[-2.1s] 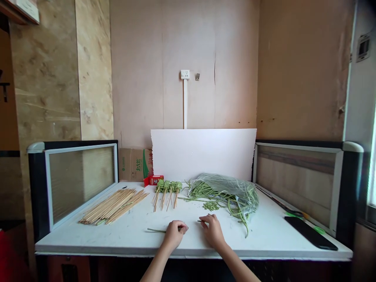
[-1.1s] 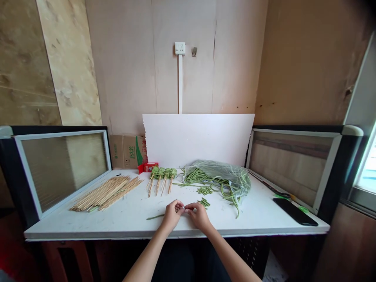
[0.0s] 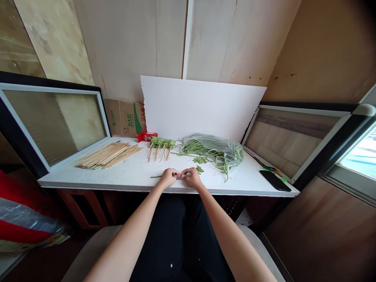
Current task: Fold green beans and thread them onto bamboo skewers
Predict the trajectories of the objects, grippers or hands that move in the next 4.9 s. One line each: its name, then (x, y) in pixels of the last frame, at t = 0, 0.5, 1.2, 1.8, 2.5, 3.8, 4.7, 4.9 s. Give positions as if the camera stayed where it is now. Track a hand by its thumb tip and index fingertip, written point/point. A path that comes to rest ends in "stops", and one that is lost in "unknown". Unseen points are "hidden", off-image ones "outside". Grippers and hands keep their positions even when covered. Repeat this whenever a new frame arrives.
long green bean: (164, 175) (165, 175) (171, 174) (169, 174) (171, 174) (174, 167) stops
left hand: (180, 176)/(180, 177) (180, 173)/(181, 176) (182, 173)/(184, 175) (184, 172)/(184, 174) (183, 172)/(185, 174) (181, 166)/(182, 168) (179, 166)/(182, 167) (177, 165)/(181, 164)

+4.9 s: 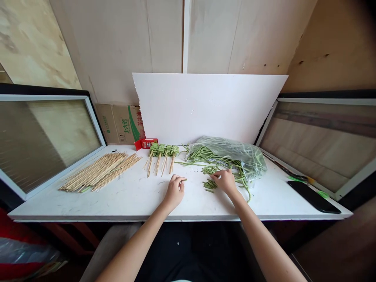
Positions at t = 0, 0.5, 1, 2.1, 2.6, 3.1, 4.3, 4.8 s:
long green bean: (178, 184) (182, 181) (183, 182) (183, 185) (185, 188) (185, 187) (185, 184) (185, 188)
left hand: (182, 182)/(188, 180) (183, 183)/(185, 176) (185, 183)/(187, 181) (186, 184)/(188, 182) (187, 188)/(190, 191) (189, 184)/(189, 188) (188, 185)/(189, 179) (187, 186)/(189, 191)
right hand: (213, 176)/(213, 177) (189, 183)/(189, 177) (191, 180)/(191, 181) (189, 183)/(189, 183) (189, 186)/(190, 189) (204, 174)/(205, 175) (190, 185)/(190, 184) (190, 186)/(189, 188)

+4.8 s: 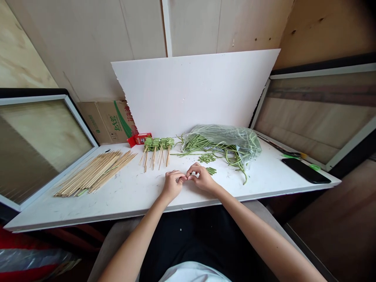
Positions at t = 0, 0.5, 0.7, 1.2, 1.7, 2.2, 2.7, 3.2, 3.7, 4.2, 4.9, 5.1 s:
short green bean piece: hidden hidden hidden hidden hidden hidden hidden hidden (197, 163) (204, 156) (194, 162) (204, 156)
left hand: (185, 176)/(187, 181) (186, 173)/(188, 177) (184, 172)/(187, 176) (184, 174)/(187, 168) (186, 173)/(185, 173) (186, 174)/(187, 174) (185, 173)/(187, 172) (187, 177)/(187, 183) (187, 174)/(188, 178) (187, 173)/(186, 167) (137, 166)/(138, 168) (116, 176)/(115, 176)
right hand: (188, 176)/(187, 178) (203, 162)/(205, 165) (209, 165)/(212, 167) (194, 171)/(195, 169) (185, 176)/(185, 176) (186, 171)/(186, 171) (187, 171)/(186, 173) (187, 175)/(186, 179) (195, 164)/(195, 165) (203, 158)/(202, 159) (193, 164)/(194, 164) (203, 156)/(204, 157)

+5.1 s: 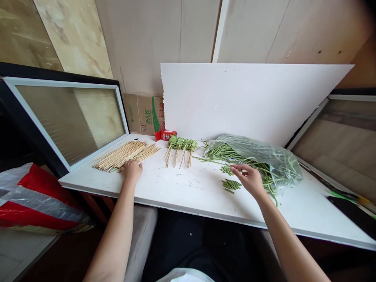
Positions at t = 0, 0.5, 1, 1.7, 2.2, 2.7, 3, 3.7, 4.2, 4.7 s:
bamboo skewer: hidden hidden (140, 158) (205, 168) (209, 170) (209, 172) (208, 172) (207, 173) (206, 173) (209, 172)
left hand: (142, 163)/(140, 164) (139, 164)/(137, 166) (136, 161)/(134, 161) (192, 173)/(193, 174) (194, 175)/(194, 177) stops
right hand: (231, 167)/(231, 168) (233, 167)/(232, 168) (238, 165)/(236, 166) (234, 167)/(228, 169) (233, 169)/(229, 172) (230, 169)/(228, 175) (230, 169)/(227, 174) (228, 170)/(224, 174) (227, 170)/(224, 173) (233, 168)/(230, 169)

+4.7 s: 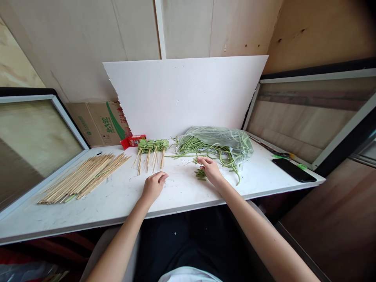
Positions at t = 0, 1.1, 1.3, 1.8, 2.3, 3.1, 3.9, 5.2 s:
left hand: (166, 176)/(167, 179) (160, 183)/(166, 184) (162, 182)/(166, 183) (163, 176)/(165, 179) (161, 180)/(165, 182) (161, 178)/(164, 181) (164, 177)/(167, 179) (164, 175)/(166, 176)

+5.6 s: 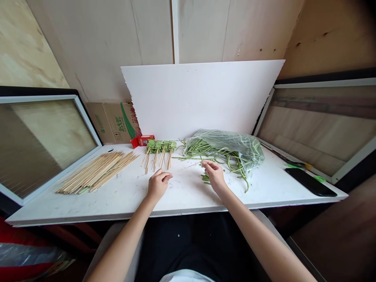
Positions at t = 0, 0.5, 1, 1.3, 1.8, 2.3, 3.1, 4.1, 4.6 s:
left hand: (171, 175)/(172, 176) (170, 175)/(172, 176) (165, 179)/(172, 180) (172, 177)/(173, 178) (166, 181)/(172, 182) (167, 178)/(172, 178) (170, 177)/(173, 178) (163, 180)/(172, 180) (173, 177)/(174, 179)

